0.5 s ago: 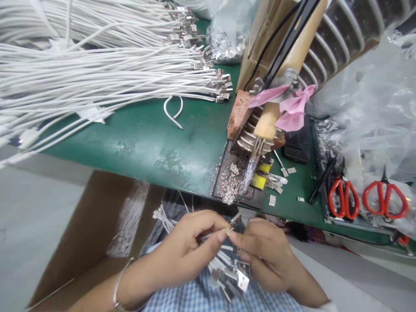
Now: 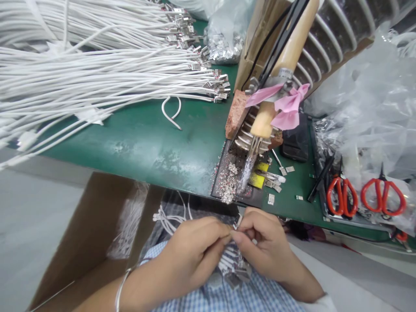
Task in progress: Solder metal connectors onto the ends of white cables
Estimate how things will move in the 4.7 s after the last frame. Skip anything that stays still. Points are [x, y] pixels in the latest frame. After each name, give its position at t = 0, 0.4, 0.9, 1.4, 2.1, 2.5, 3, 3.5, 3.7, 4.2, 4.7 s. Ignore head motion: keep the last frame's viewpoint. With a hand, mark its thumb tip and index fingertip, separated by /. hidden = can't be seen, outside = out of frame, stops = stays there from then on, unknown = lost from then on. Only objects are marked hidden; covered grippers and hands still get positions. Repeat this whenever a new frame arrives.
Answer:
bunch of white cables with metal plugs: [226, 260] [222, 266] [227, 268] [221, 268] [217, 259] [219, 239] [221, 232] [221, 232] [220, 232] [216, 234] [219, 240]
small metal USB connector: [238, 222] [239, 221] [241, 224] [236, 224] [237, 221] [239, 208] [243, 201] [243, 200] [243, 201] [240, 202] [239, 206]
left hand: [224, 238]/[232, 244] [228, 240]/[227, 252] [225, 243]/[231, 252] [227, 243]/[229, 251] [223, 234]/[225, 242] [221, 218]/[227, 223] [223, 212]/[229, 217] [222, 210]/[231, 216] [222, 212]/[230, 216] [220, 215]/[228, 219] [222, 218]/[234, 222]
right hand: [232, 234]/[240, 242] [239, 237]/[240, 245] [239, 236]/[244, 248] [262, 228]/[250, 230] [255, 239]/[252, 242] [248, 222]/[246, 228] [249, 216]/[247, 218] [248, 215]/[248, 217] [249, 215]/[248, 218] [248, 217]/[247, 220] [248, 223]/[247, 227]

